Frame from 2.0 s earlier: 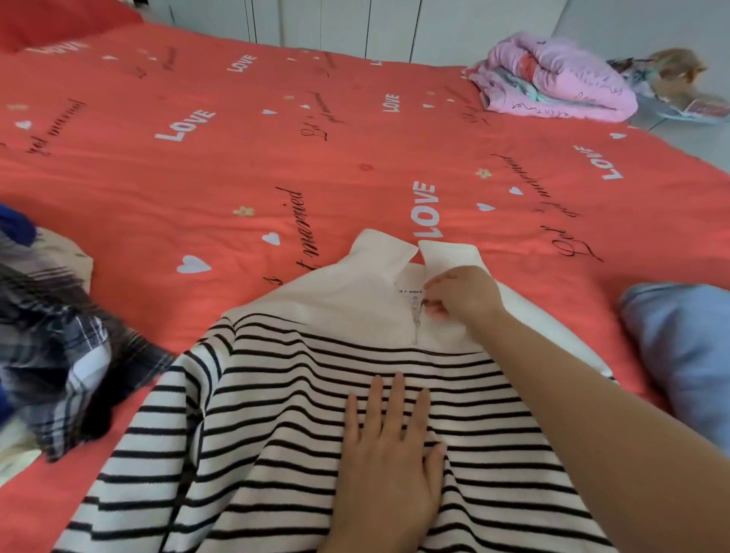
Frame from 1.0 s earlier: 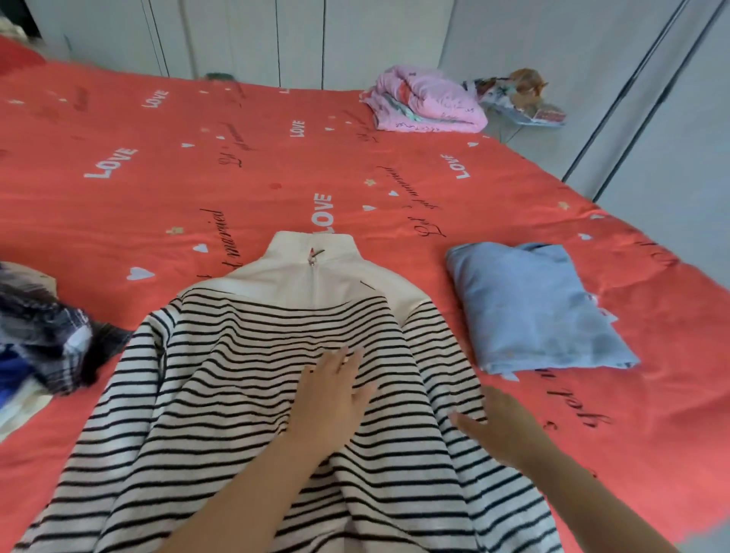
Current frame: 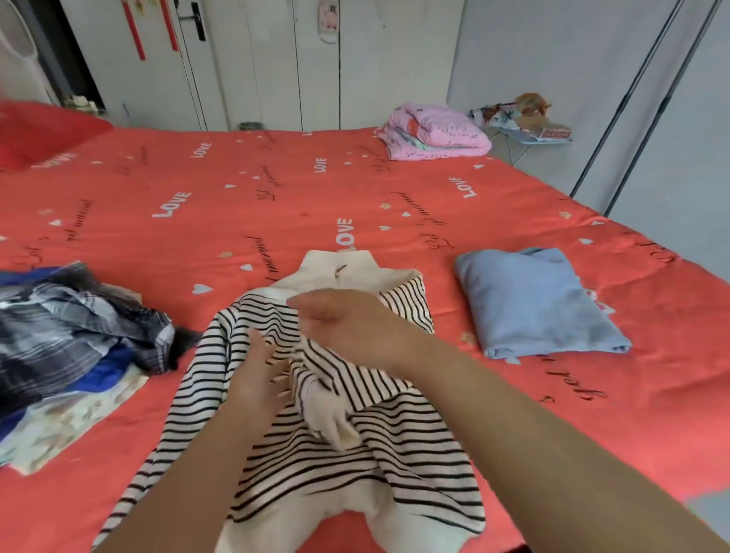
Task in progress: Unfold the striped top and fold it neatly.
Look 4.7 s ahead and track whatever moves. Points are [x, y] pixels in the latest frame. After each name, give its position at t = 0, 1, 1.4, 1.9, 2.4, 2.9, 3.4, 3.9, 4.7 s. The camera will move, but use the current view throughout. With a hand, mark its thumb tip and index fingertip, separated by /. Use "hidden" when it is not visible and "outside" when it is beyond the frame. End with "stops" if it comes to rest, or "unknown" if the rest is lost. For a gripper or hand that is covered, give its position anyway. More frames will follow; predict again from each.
black and white striped top: [336, 399] [349, 414] [356, 425] [367, 415] [336, 421] [316, 424] [286, 426] [263, 433] [361, 407]
left hand: [262, 327]/[287, 342] [384, 546]/[392, 452] [354, 451]/[348, 421] [283, 434]/[268, 400] [95, 452]/[107, 409] [104, 422]/[104, 410] [57, 415]/[96, 388] [117, 341]/[163, 309] [284, 387]/[285, 353]
right hand: [301, 318]/[288, 301] [509, 465]/[514, 479] [537, 466]/[544, 444] [328, 456]/[325, 425] [253, 438]/[252, 418] [172, 410]/[148, 406] [210, 440]/[208, 438] [199, 324]/[181, 317] [452, 368]/[435, 341]

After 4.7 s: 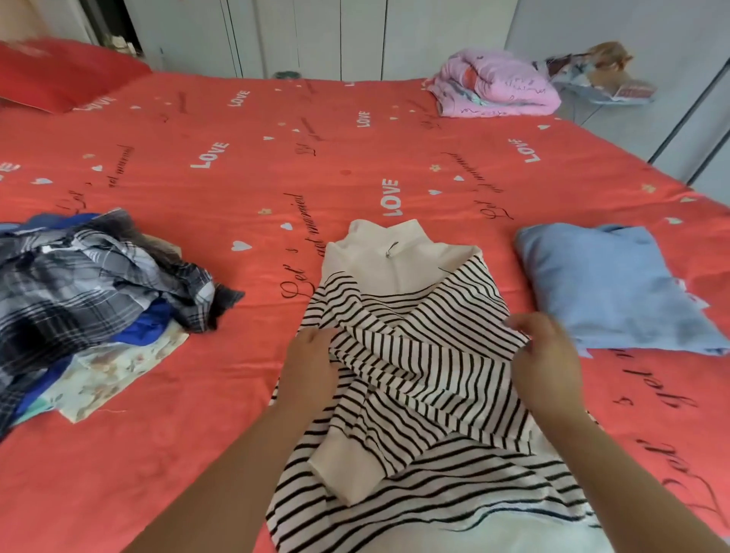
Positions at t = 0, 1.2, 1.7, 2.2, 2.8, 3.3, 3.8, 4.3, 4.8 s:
black and white striped top: [416, 388] [364, 351] [387, 376] [404, 403] [403, 457] [392, 428] [391, 374] [385, 370] [408, 538]
left hand: [333, 358]/[334, 321] [270, 319]/[268, 328] [278, 337]/[265, 315] [307, 435]/[273, 394] outside/[220, 486] [292, 376]/[286, 342] [316, 277]/[309, 249] [306, 230]/[299, 230] outside/[277, 524]
right hand: [528, 357]/[508, 324] [307, 240]/[302, 238] [352, 324]/[347, 299] [538, 427]/[570, 391] outside/[588, 514] [488, 392]/[480, 360] [451, 270]/[452, 244] [472, 238]/[482, 236] outside/[588, 536]

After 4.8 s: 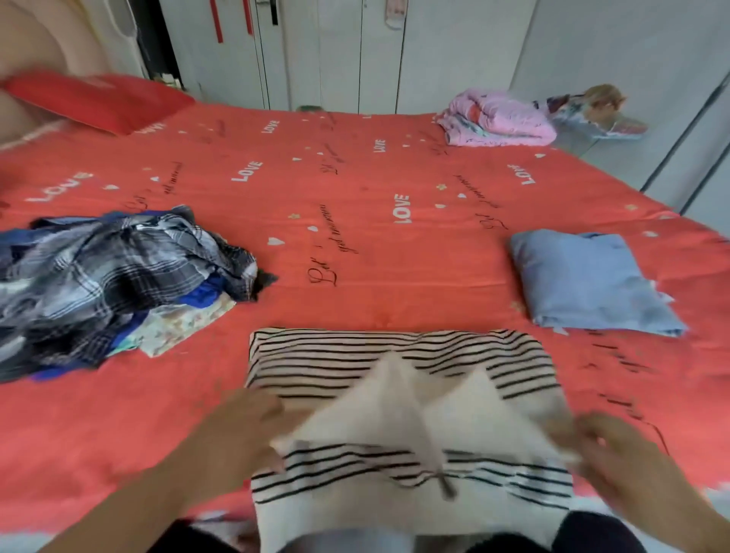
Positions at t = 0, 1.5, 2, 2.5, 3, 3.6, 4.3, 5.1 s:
black and white striped top: [408, 428] [396, 351] [402, 343] [410, 320] [315, 347] [315, 339] [314, 329] [551, 288]
left hand: [299, 472]/[313, 412] [354, 339]/[350, 309] [488, 311]/[456, 304] [416, 275]/[421, 264] [271, 349]/[267, 324] [301, 276]/[284, 268] [307, 325]/[274, 292] [496, 275]/[467, 224]
right hand: [568, 441]/[546, 440] [486, 331]/[504, 310] [492, 353]/[495, 335] [458, 314]/[452, 299] [347, 389]/[347, 354] [354, 309]/[351, 293] [354, 334]/[371, 306] [574, 283]/[584, 246]

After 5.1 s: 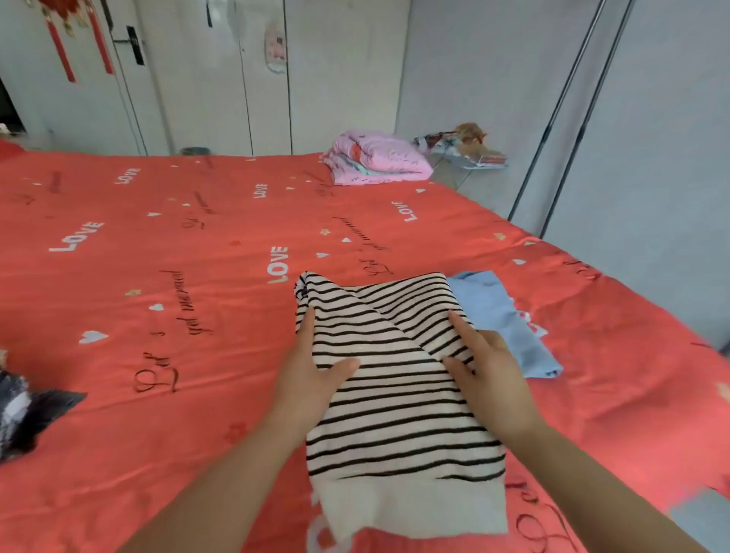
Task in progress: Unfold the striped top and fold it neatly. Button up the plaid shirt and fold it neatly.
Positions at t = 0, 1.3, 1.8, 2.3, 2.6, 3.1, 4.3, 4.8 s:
black and white striped top: [399, 393] [485, 312] [470, 319] stops
gray and black plaid shirt: [21, 413] [21, 413] [21, 413] [21, 413] outside outside outside [200, 549]
left hand: [356, 359]/[317, 298] [413, 319]/[403, 285] [130, 422]/[129, 365] outside outside outside [228, 504]/[237, 502] [204, 446]/[188, 404]
right hand: [444, 354]/[448, 307] [433, 317]/[436, 294] [190, 407]/[200, 354] outside outside [54, 397]/[3, 400] [255, 430]/[242, 435] [337, 451]/[369, 414]

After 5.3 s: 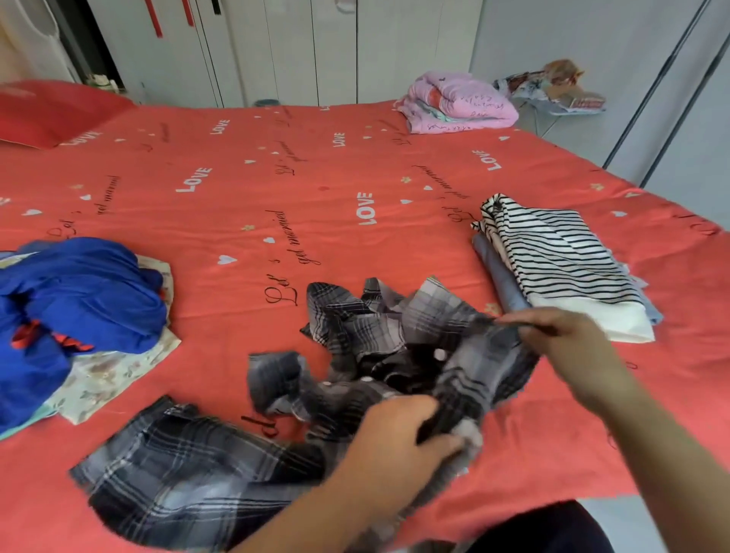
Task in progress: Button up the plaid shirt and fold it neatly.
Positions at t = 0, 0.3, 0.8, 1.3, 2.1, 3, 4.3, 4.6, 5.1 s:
gray and black plaid shirt: [342, 416] [420, 448] [422, 416] [418, 411] [412, 421] [434, 472] [445, 415] [409, 212] hidden
left hand: [462, 431]/[436, 433] [450, 395]/[451, 379] [348, 307]/[299, 291] [318, 348]/[371, 331] [343, 338]/[339, 339] [434, 380]/[436, 320] [332, 202]/[362, 200] outside unknown
right hand: [522, 334]/[495, 321] [613, 372]/[578, 359] [482, 357]/[482, 330] [507, 306]/[500, 306] [440, 327]/[447, 314] [566, 385]/[561, 365] [646, 251]/[651, 251] outside unknown

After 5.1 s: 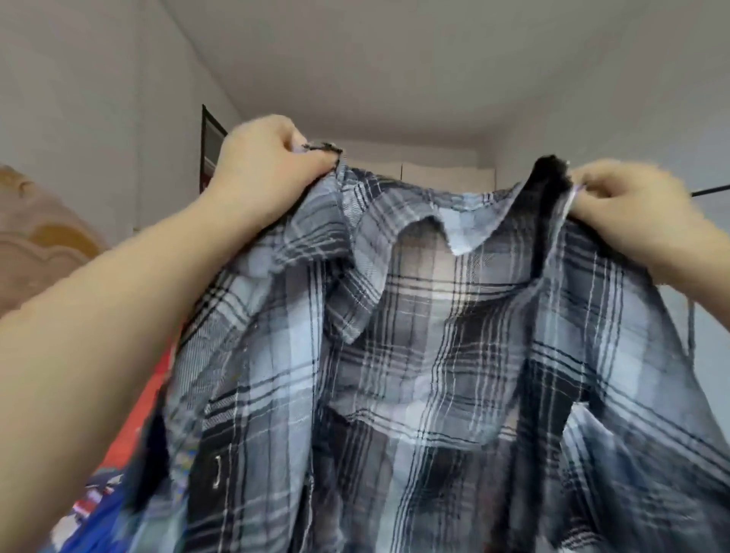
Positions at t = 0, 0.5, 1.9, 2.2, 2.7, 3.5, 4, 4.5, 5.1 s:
gray and black plaid shirt: [428, 399] [405, 437] outside outside outside outside outside outside outside
left hand: [330, 143]/[299, 159] [335, 286]/[320, 295] outside outside outside outside outside outside outside
right hand: [549, 191]/[551, 202] [463, 298]/[472, 303] outside outside outside outside outside outside outside

